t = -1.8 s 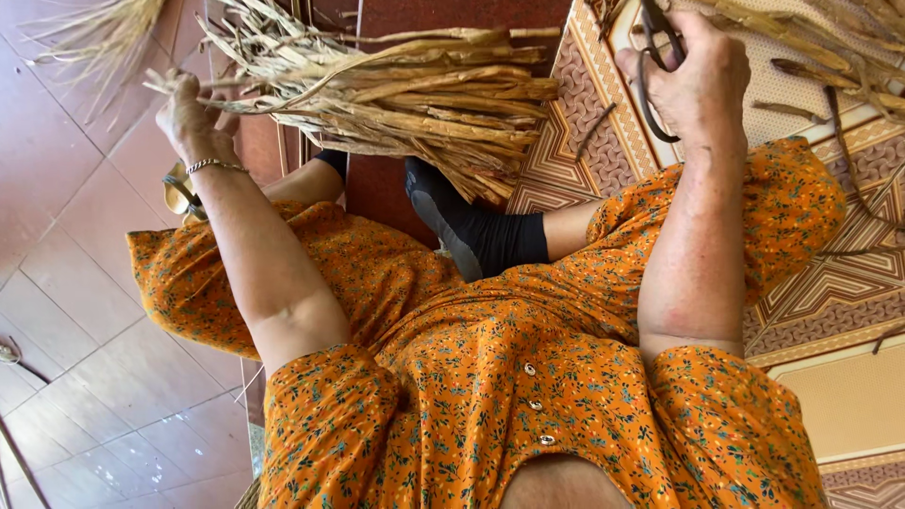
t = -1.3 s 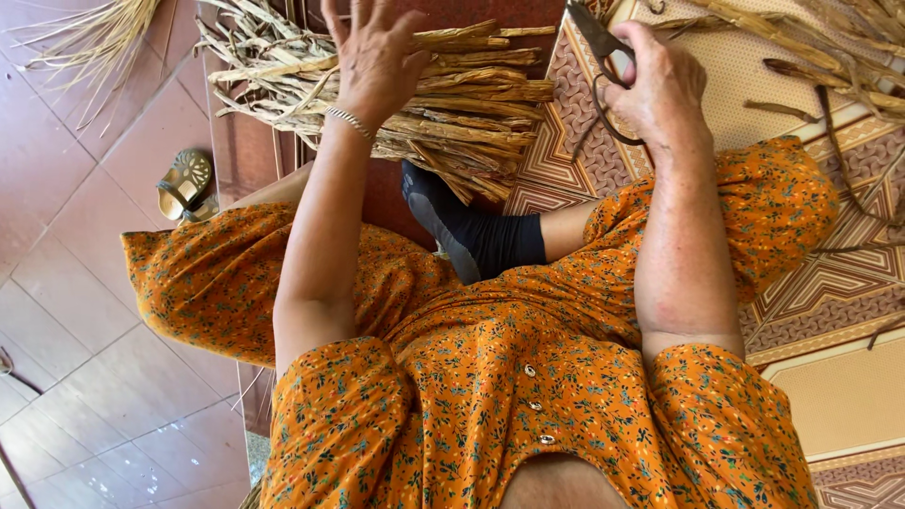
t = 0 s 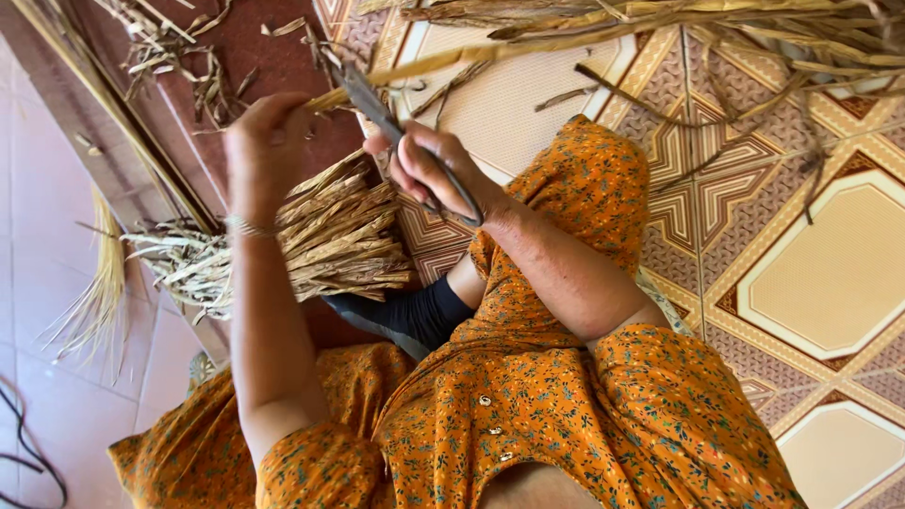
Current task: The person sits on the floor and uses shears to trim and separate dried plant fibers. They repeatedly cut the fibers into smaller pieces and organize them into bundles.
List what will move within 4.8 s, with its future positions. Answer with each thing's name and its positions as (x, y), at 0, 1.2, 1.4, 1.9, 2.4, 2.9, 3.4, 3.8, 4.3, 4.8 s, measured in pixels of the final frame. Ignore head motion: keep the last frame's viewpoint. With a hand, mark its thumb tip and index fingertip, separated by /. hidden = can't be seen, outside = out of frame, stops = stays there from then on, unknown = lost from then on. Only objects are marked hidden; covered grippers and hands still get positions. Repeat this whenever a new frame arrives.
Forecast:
black metal shears: (399, 134) (456, 119) (459, 114) (456, 105) (450, 82) (400, 122) (380, 168) (446, 137) (453, 125) (455, 91)
long dried tan stalk: (474, 54) (207, 135) (199, 134) (134, 193) outside hidden hidden hidden hidden hidden
flat dried brown stalk: hidden hidden hidden (441, 105) (441, 105) (413, 126) (264, 166) (209, 158) (178, 183) (184, 228)
left hand: (304, 110)/(303, 97) outside outside unknown
right hand: (405, 142)/(373, 148) (480, 88)/(438, 118) (477, 85)/(440, 115) (456, 83)/(436, 107) (441, 90)/(452, 84) (383, 140)/(389, 135) (359, 184)/(355, 182) (461, 107)/(421, 134) (460, 97)/(432, 126) (440, 119)/(447, 73)

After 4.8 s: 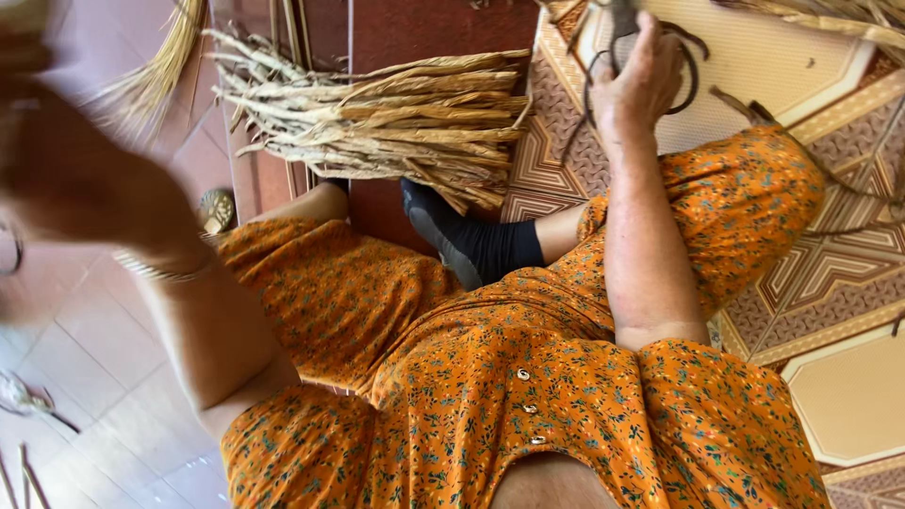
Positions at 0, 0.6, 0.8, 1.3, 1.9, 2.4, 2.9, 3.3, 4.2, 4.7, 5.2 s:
bundle of trimmed dried stalks: (382, 120) (382, 120) (382, 120) (382, 120) (370, 138) (359, 128) (342, 119) (345, 125) (355, 130) (380, 116) (368, 129)
flat dried brown stalk: (406, 43) (424, 139) (513, 130) (548, 98) (553, 86) outside outside outside (282, 54) (358, 137) (304, 92)
right hand: (600, 65)/(643, 18) (501, 121)/(489, 108) (552, 71)/(546, 63) (569, 56)/(578, 61) (575, 61)/(578, 63) (509, 19)/(509, 18) (471, 28)/(469, 31) (532, 8)/(533, 1) (449, 107)/(450, 97) (474, 137)/(460, 114) (444, 104)/(442, 98)

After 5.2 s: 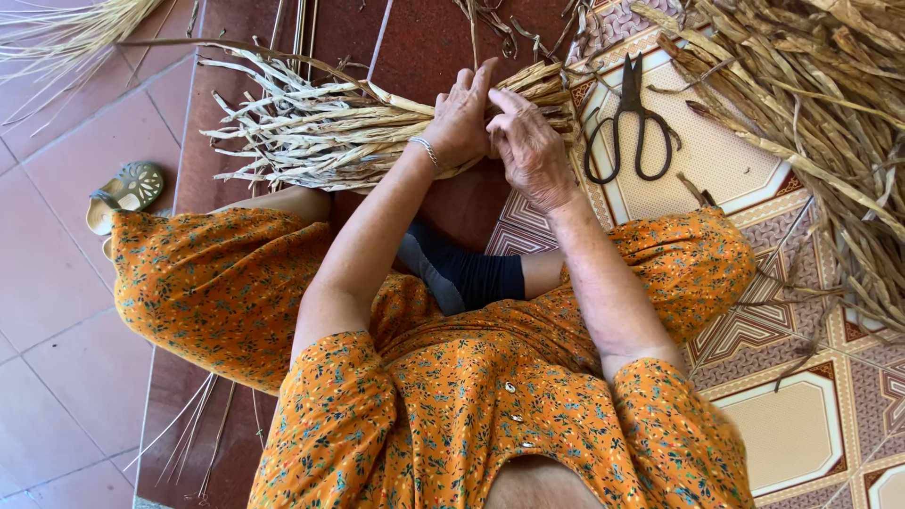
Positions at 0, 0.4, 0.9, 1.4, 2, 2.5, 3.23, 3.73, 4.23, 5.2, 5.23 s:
bundle of trimmed dried stalks: (396, 130) (396, 131) (404, 130) (394, 124) (396, 131) (394, 131) (402, 136) (397, 134) (359, 121) (284, 95) (284, 95)
flat dried brown stalk: (481, 85) (506, 99) (500, 83) (506, 78) (495, 109) (497, 127) (494, 128) (481, 123) hidden hidden hidden
left hand: (491, 142)/(493, 59) (477, 85)/(473, 63) (509, 126)/(508, 111) (489, 97)/(490, 76) (490, 109)/(483, 97) (484, 108)/(459, 112) (466, 104)/(442, 64) (439, 146)/(449, 81) (253, 117)/(187, 61) (195, 104)/(181, 78) (199, 98)/(185, 67)
right hand: (494, 130)/(496, 124) (504, 120)/(509, 101) (515, 115)/(502, 90) (505, 92)/(522, 82) (497, 111)/(498, 112) (512, 126)/(520, 110) (527, 145)/(531, 138) (558, 127)/(565, 126) (569, 121)/(575, 118) (588, 141)/(607, 131) (586, 145)/(607, 133)

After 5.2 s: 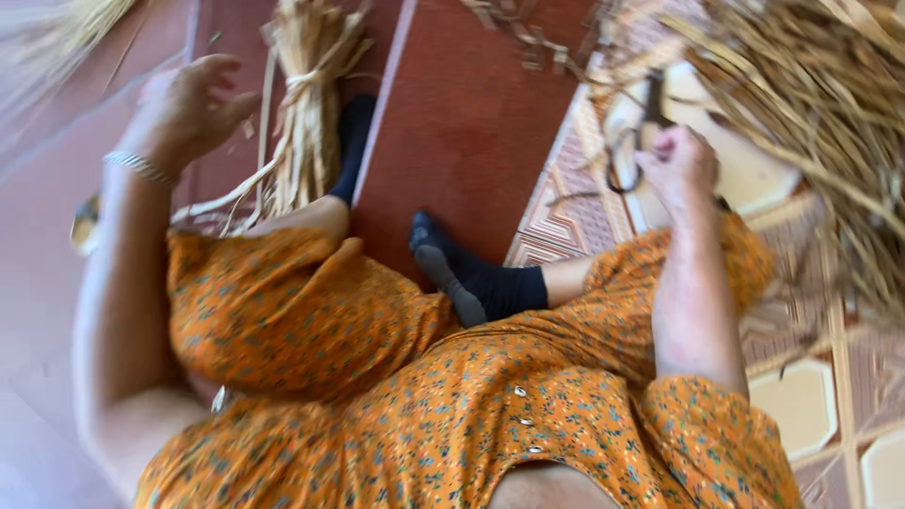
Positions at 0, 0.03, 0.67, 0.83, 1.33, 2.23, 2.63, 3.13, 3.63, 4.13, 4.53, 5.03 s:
black metal shears: (648, 130) (648, 130) (628, 106) (627, 104) (624, 135) (728, 203) (693, 194) (647, 167) (660, 174) (707, 204) (704, 194) (663, 181)
thin pale dried stalk: hidden hidden (843, 182) (843, 182) (802, 110) (572, 127) (512, 128) (488, 155) (469, 164) (481, 151) stops
twisted pale dried stalk: hidden hidden hidden hidden hidden hidden (868, 216) (868, 216) (868, 216) (868, 216) (858, 170) (581, 74)
left hand: (256, 104)/(238, 74) (266, 99)/(248, 64) (678, 45)/(691, 32) (723, 36)/(747, 14) outside (581, 130)/(603, 112) (679, 131)/(675, 131) (676, 113)/(684, 104) (654, 139)/(657, 136) (737, 192)/(751, 174) (734, 119)/(738, 122) (434, 64)/(441, 45)
right hand: (638, 158)/(659, 150) (635, 161)/(657, 151) (651, 142)/(681, 121) (661, 140)/(686, 117) (678, 162)/(704, 136) (849, 226)/(795, 194) (806, 205)/(741, 184) (713, 167)/(678, 158) (744, 176)/(701, 173) (830, 229)/(814, 202) (834, 222)/(801, 193) (780, 194)/(719, 180)

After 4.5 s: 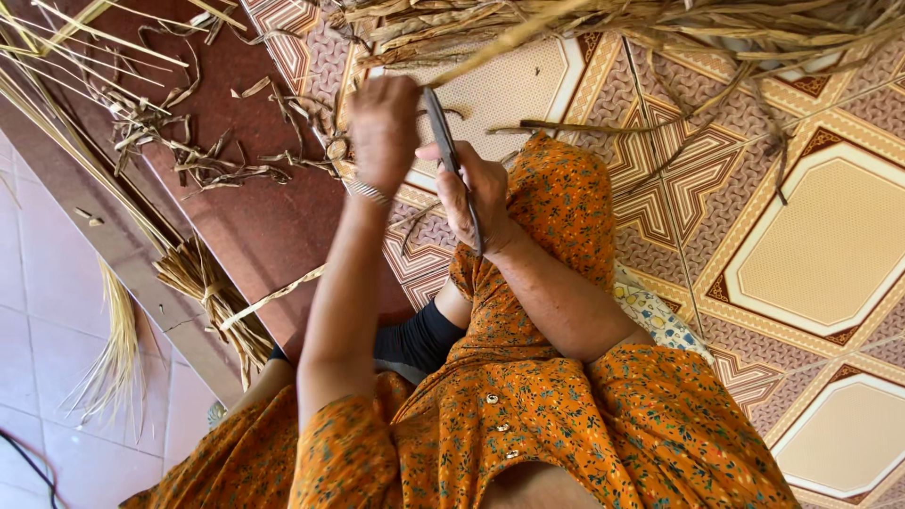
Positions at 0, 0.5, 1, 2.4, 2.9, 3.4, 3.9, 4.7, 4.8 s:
black metal shears: (451, 163) (421, 180) (456, 164) (531, 147) (466, 150) (477, 168) (461, 149) (458, 155) (457, 157)
twisted pale dried stalk: (509, 40) (290, 185) (262, 231) (302, 228) (329, 227) stops
dark brown dried stalk: (651, 130) (651, 130) (651, 130) (651, 130) (651, 130) (674, 137) (541, 90) (410, 108) (410, 108)
left hand: (408, 94)/(410, 95) (202, 286)/(196, 270) (374, 142)/(393, 126) (450, 154)/(465, 144) (321, 123)/(348, 106) (538, 130)/(554, 118) (412, 104)/(415, 99) (270, 139)/(228, 96) (323, 138)/(303, 116)
right hand: (442, 171)/(428, 154) (412, 173)/(401, 181) (477, 146)/(435, 157) (560, 139)/(505, 128) (458, 151)/(440, 145) (465, 180)/(453, 144) (450, 153)/(436, 145) (473, 136)/(434, 144) (476, 133)/(434, 142)

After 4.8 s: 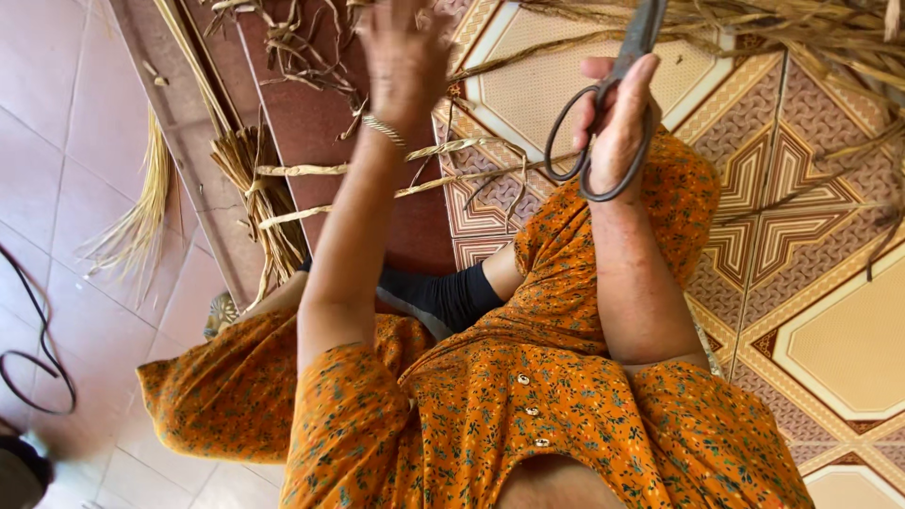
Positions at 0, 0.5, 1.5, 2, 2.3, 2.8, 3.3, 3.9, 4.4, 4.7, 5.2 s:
black metal shears: (614, 88) (591, 95) (465, 163) (497, 134) (506, 130) (495, 155) (490, 133) (492, 156) (512, 93) (525, 83) (535, 67)
thin pale dried stalk: (403, 191) (403, 191) (403, 191) (403, 191) (386, 197) (357, 125) (337, 198) stops
twisted pale dried stalk: (410, 156) (344, 156) (339, 178) (350, 174) (350, 174) (350, 174) (391, 199) (444, 203) stops
dark brown dried stalk: (559, 44) (559, 44) (559, 44) (559, 44) (559, 44) (559, 44) (559, 44) (559, 44) (559, 44) (559, 44) (604, 32)
left hand: (450, 41)/(445, 7) (429, 82)/(420, 87) (436, 155)/(429, 149) unknown
right hand: (657, 62)/(588, 68) (592, 72)/(565, 82) (463, 184)/(473, 151) (486, 139)/(488, 126) (507, 127)/(506, 112) (509, 155)/(506, 142) (489, 147)/(494, 117) (497, 153)/(489, 147) (492, 104)/(508, 86) (497, 93)/(515, 77) (502, 70)/(514, 62)

